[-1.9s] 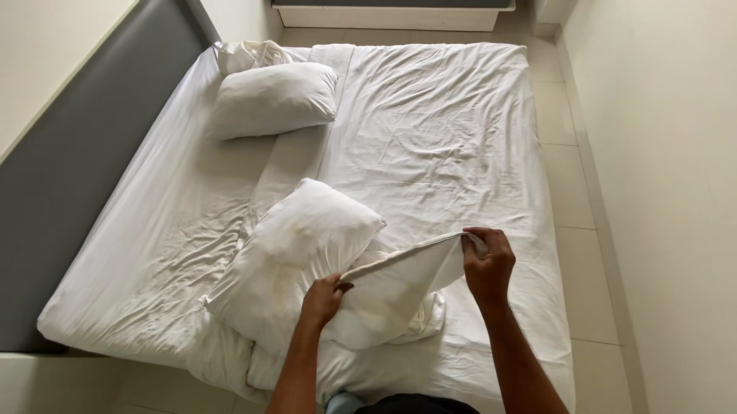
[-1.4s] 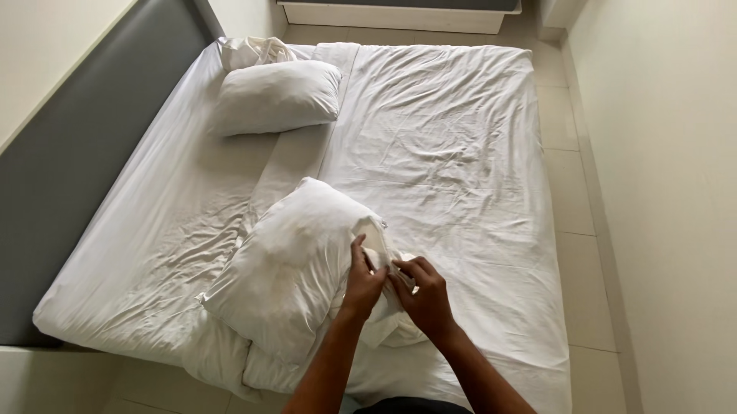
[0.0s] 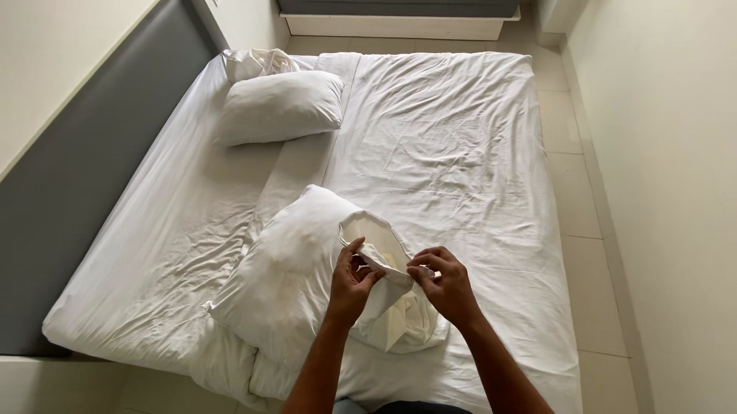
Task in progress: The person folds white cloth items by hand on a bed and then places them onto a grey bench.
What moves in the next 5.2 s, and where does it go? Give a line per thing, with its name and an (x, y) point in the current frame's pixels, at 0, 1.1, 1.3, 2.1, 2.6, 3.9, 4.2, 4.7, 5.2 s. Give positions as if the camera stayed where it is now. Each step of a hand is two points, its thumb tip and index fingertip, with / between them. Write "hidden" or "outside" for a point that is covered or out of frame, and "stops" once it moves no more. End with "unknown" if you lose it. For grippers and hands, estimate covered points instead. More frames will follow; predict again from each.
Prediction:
cream pillowcase: (382, 276) (407, 290) (415, 284) (405, 296) (397, 281) (387, 299) (391, 310) (393, 303) (388, 310)
left hand: (380, 269)/(363, 239) (373, 267)/(371, 259) (361, 266)/(372, 239) (375, 281)/(368, 259) (346, 242)/(347, 238) (333, 282)/(334, 252) (347, 286)/(341, 267) (350, 274)/(349, 272) (349, 281)/(325, 251)
right hand: (412, 266)/(411, 267) (463, 270)/(458, 266) (479, 256)/(471, 265) (465, 245)/(463, 226) (447, 252)/(450, 230) (428, 283)/(443, 236) (429, 281)/(449, 234) (431, 280)/(444, 238) (429, 293)/(442, 238)

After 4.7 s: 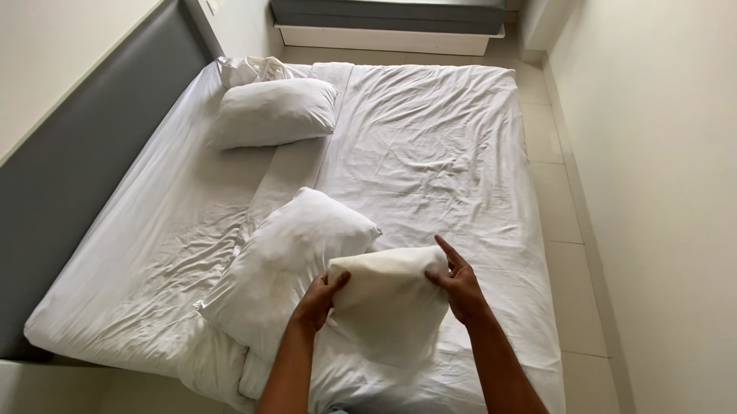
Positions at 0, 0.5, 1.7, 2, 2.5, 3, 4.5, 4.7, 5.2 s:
cream pillowcase: (388, 299) (383, 305) (393, 306) (407, 332) (419, 309) (377, 264) (382, 305) (385, 303) (374, 282)
left hand: (347, 270)/(345, 269) (346, 277)/(322, 249) (379, 276)/(384, 275) (383, 324)/(380, 268) (395, 304)/(392, 295) (369, 262)/(363, 257) (330, 272)/(340, 277) (355, 306)/(345, 283) (371, 286)/(365, 261)
right hand: (425, 276)/(437, 236) (423, 287)/(435, 236) (406, 298)/(405, 262) (413, 288)/(406, 282) (442, 259)/(427, 249) (371, 302)/(374, 258) (422, 284)/(422, 249) (422, 285)/(423, 248) (397, 313)/(403, 276)

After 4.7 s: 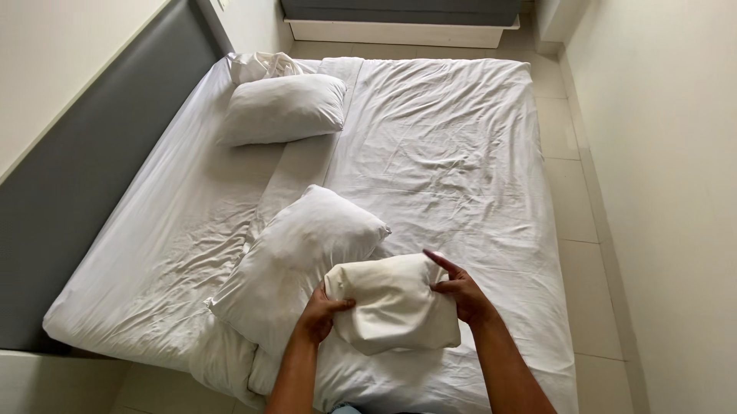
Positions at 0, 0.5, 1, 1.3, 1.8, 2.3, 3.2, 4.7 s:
cream pillowcase: (391, 302) (380, 281) (352, 302) (394, 296) (403, 323) (406, 300) (396, 310) (386, 302)
left hand: (361, 305)/(350, 281) (377, 284)/(371, 259) (414, 311)/(417, 313) (389, 303)/(398, 280) (386, 277)/(369, 261) (385, 274)/(380, 271) (384, 272)/(381, 271) (374, 285)/(377, 268)
right hand: (428, 284)/(430, 246) (403, 312)/(409, 275) (394, 320)/(386, 302) (412, 286)/(395, 284) (437, 264)/(406, 277) (448, 259)/(419, 271) (444, 257)/(410, 267) (423, 298)/(428, 307)

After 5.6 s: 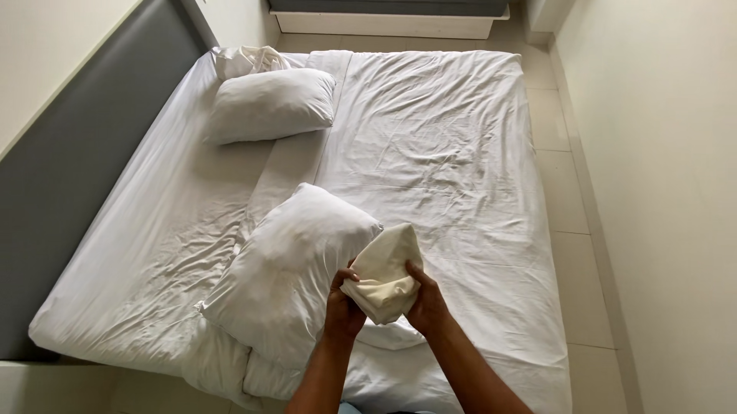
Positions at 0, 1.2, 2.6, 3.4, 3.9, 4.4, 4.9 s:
cream pillowcase: (385, 276) (409, 299) (443, 250) (443, 261) stops
white pillowcase: (389, 335) (389, 335) (389, 335) (389, 272) (358, 326) (334, 387) (344, 403)
left hand: (358, 278)/(355, 285) (402, 263)/(408, 280) (425, 321)/(418, 289) (409, 315)/(415, 314) (350, 324)/(355, 313) (327, 298)/(333, 302) (358, 293)/(365, 298)
right hand: (408, 258)/(396, 255) (424, 295)/(424, 285) (431, 283)/(431, 275) (411, 292)/(396, 312) (387, 314)/(390, 331) (372, 344)/(373, 334) (373, 325)/(372, 319)

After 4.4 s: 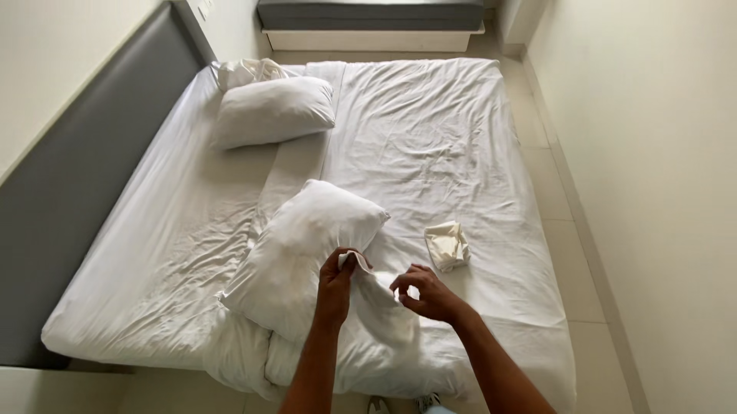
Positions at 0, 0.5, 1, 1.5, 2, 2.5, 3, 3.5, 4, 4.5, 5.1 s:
white pillowcase: (382, 305) (385, 305) (419, 307) (404, 298) (376, 304) (371, 301) (360, 291) (374, 293) stops
left hand: (357, 253)/(363, 255) (385, 245)/(392, 249) (419, 248)/(413, 246) (396, 276)/(387, 255) (302, 249)/(302, 252) (350, 266)/(351, 264) (336, 253)/(332, 256) (295, 283)/(302, 275) (292, 283)/(289, 282) (347, 272)/(342, 264) (389, 249)/(385, 237)
right hand: (396, 298)/(396, 290) (400, 274)/(399, 267) (426, 246)/(425, 245) (432, 273)/(430, 272) (421, 295)/(423, 290) (400, 293)/(410, 288) (395, 264)/(390, 259) (441, 270)/(446, 270) (459, 266)/(454, 264) (403, 269)/(412, 263) (393, 256)/(391, 224)

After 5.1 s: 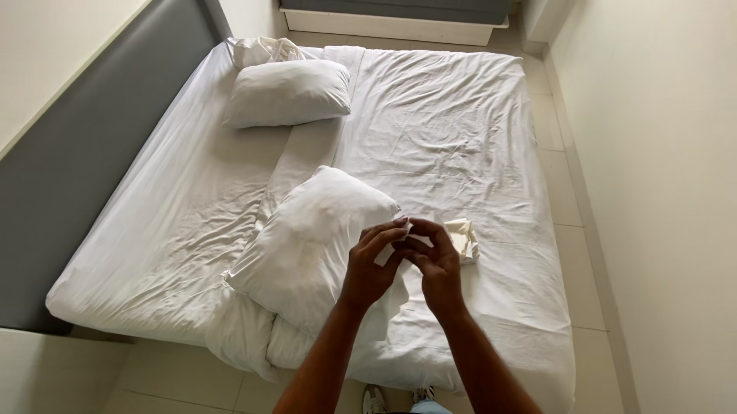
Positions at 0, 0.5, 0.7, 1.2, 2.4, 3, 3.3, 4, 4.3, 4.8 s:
white pillowcase: (389, 293) (393, 268) (387, 272) (375, 269) (412, 269) (401, 274) (408, 279) (410, 285) (403, 273) (391, 272)
left hand: (410, 248)/(408, 235) (385, 236)/(385, 233) (366, 235)/(363, 232) (331, 233)/(325, 230) (367, 251)/(361, 236) (366, 263)/(360, 245) (379, 270)/(370, 226) (377, 262)/(375, 258) (365, 245)/(366, 246) (350, 233)/(349, 234)
right hand: (413, 254)/(413, 222) (405, 263)/(419, 231) (413, 269)/(416, 248) (423, 254)/(433, 254) (472, 223)/(475, 208) (438, 245)/(440, 236) (447, 247)/(473, 222) (445, 265)/(452, 260) (446, 249)/(447, 243) (433, 261)/(432, 245)

